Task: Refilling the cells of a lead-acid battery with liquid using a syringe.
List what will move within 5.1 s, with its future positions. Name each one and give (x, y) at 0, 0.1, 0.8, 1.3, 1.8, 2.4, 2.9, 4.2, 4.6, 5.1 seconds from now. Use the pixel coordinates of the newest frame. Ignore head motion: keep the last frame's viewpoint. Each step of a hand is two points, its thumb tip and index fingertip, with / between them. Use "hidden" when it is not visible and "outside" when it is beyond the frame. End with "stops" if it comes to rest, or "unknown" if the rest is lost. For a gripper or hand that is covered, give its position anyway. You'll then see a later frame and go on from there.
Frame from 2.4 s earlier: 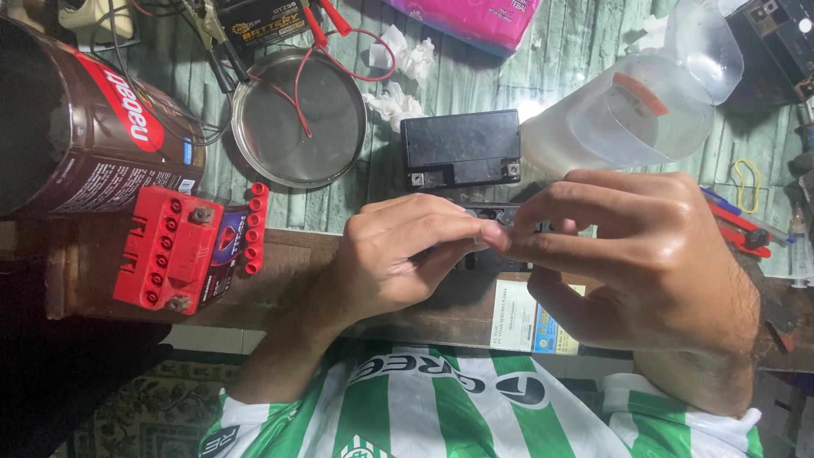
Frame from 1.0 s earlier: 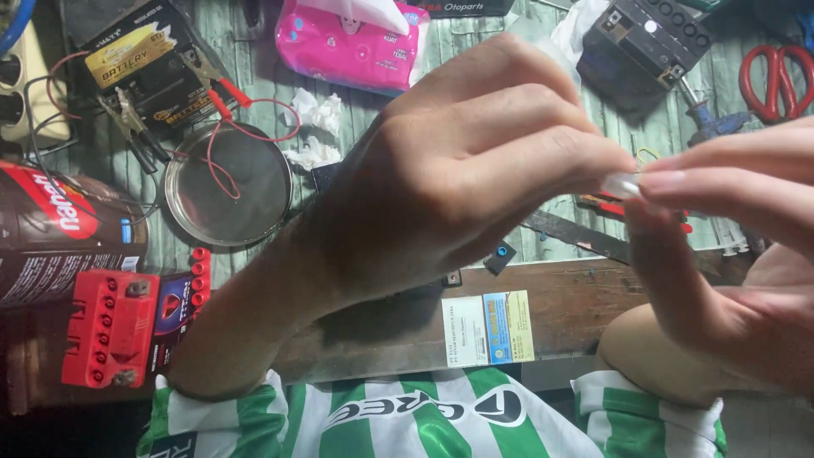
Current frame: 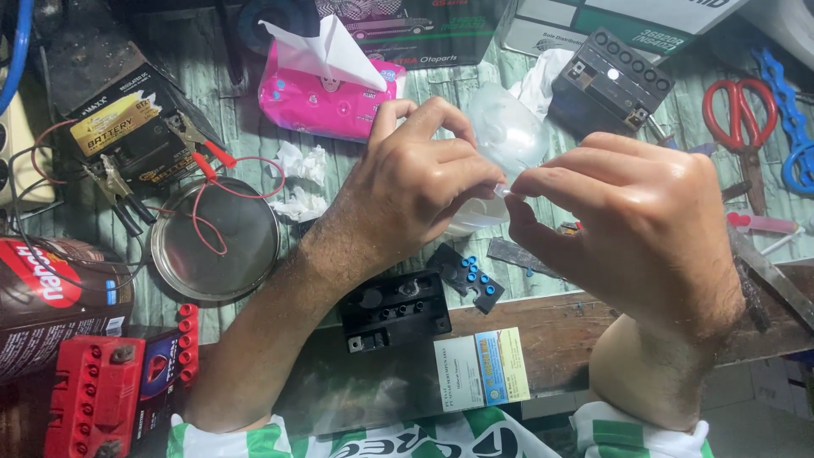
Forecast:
small clear syringe with white plunger: (501, 191) (501, 191) (503, 192) (504, 193) (506, 194) (588, 302) (495, 352) (370, 334) stops
left hand: (495, 187)/(493, 176) (493, 184)/(493, 177) (491, 177)/(490, 182) (484, 182)/(492, 180) (490, 179)/(491, 183) (542, 309)/(588, 285) (439, 424)/(449, 392) (380, 329)/(375, 321) (380, 328)/(374, 313) (369, 326)/(374, 317)
right hand: (517, 176)/(533, 213) (513, 179)/(535, 214) (549, 188)/(564, 215) (572, 213)/(580, 211) (586, 235)/(594, 221) (688, 380)/(728, 353) (589, 296)/(589, 291) (398, 326)/(392, 321) (390, 336)/(381, 325) (395, 346)/(388, 338)

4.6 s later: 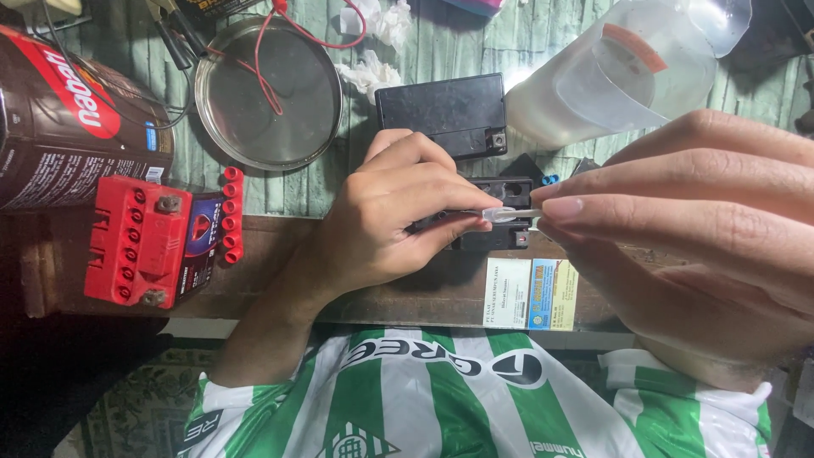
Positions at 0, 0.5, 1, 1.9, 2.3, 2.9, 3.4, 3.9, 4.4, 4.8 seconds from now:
small clear syringe with white plunger: (497, 215) (494, 217) (490, 219) (487, 218) (481, 217) (486, 217) (535, 238) (563, 253) (525, 300) (510, 292)
left hand: (493, 221)/(494, 201) (483, 216)/(492, 206) (483, 212)/(491, 209) (479, 214)/(488, 210) (476, 213)/(486, 207) (473, 213)/(497, 206) (510, 240)/(531, 215) (540, 257)/(552, 236) (495, 298)/(515, 277) (487, 277)/(502, 261)
right hand: (547, 224)/(550, 206) (534, 240)/(551, 224) (533, 248)/(535, 223) (508, 234)/(511, 227) (525, 220)/(496, 223) (522, 225)/(499, 218) (580, 237)/(565, 235) (613, 251)/(612, 264) (575, 370)/(597, 382) (541, 353)/(561, 372)

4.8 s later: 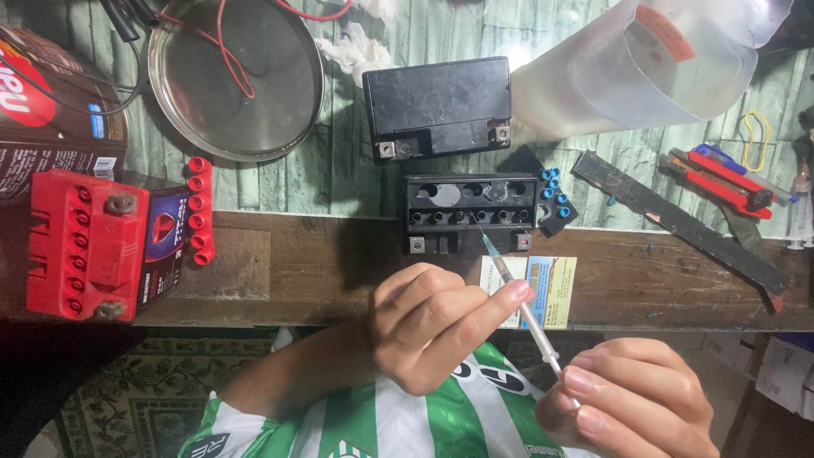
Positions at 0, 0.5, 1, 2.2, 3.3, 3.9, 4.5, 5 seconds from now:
small clear syringe with white plunger: (525, 313) (518, 307) (519, 305) (531, 313) (516, 311) (500, 297) (490, 296) (487, 300)
left hand: (504, 302)/(521, 283) (509, 300)/(514, 282) (510, 293)/(517, 279) (502, 302)/(527, 284) (494, 298)/(498, 285) (488, 279)/(476, 266) (478, 278)/(474, 268) (464, 291)/(473, 269)
right hand: (555, 376)/(581, 402) (551, 378)/(575, 399) (588, 388)/(587, 392) (489, 315)/(479, 335) (631, 415)/(599, 449) (618, 423)/(621, 401) (574, 377)/(563, 376) (526, 349)/(534, 341)

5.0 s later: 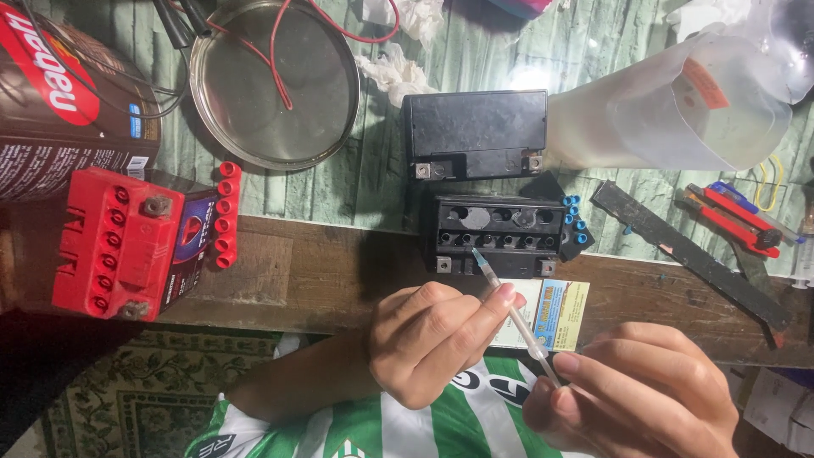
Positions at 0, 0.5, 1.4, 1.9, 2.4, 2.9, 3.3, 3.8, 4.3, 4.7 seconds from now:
small clear syringe with white plunger: (518, 319) (517, 323) (543, 347) (542, 343) (541, 342) (539, 343) (537, 346) (531, 342) (526, 335) (520, 330)
left hand: (499, 309)/(509, 289) (507, 326)/(513, 303) (539, 336)/(546, 319) (538, 327)/(543, 313) (537, 322)/(544, 310) (538, 324)/(542, 308) (538, 330)/(543, 313) (529, 318)/(530, 308) (521, 317)/(518, 303) (511, 320)/(517, 302)
right hand: (552, 370)/(561, 363) (558, 373)/(547, 391) (588, 424)/(586, 402) (587, 414)/(582, 399) (584, 425)/(587, 403) (596, 401)/(596, 409) (598, 438)/(597, 452) (610, 411)/(615, 424) (577, 401)/(597, 402) (569, 383)/(566, 380)

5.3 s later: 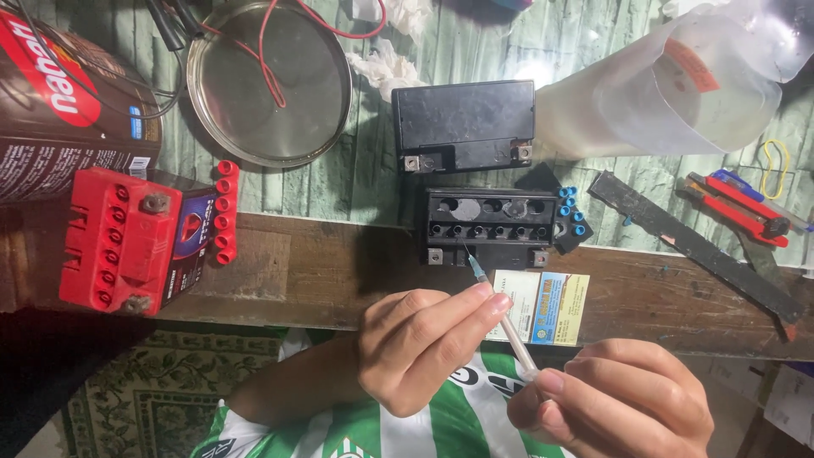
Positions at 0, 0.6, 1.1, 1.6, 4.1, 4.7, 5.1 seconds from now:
small clear syringe with white plunger: (505, 323) (543, 339) (549, 326) (548, 314) (528, 323) (515, 308) (510, 312)
left hand: (491, 313)/(502, 297) (536, 323)/(541, 312) (542, 302)/(545, 293) (541, 290)/(544, 275) (525, 303)/(520, 293) (501, 299)/(508, 281) (512, 298)/(505, 284)
right hand: (547, 381)/(542, 380) (585, 396)/(586, 389) (597, 390)/(602, 381) (603, 373)/(608, 369) unknown

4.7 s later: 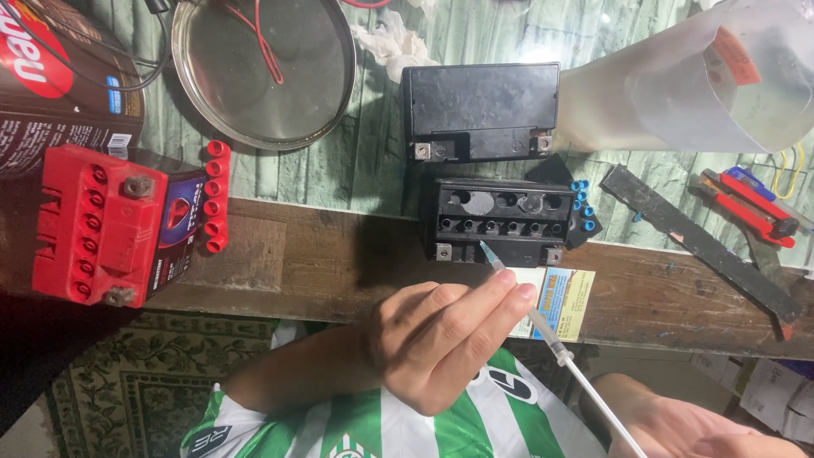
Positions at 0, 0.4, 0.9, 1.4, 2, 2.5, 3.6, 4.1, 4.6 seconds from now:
small clear syringe with white plunger: (535, 318) (530, 322) (519, 323) (629, 404) outside outside outside hidden (658, 225)
left hand: (520, 308)/(529, 288) (531, 307)/(525, 291) (511, 316)/(515, 295) (675, 442)/(687, 438) outside outside outside unknown

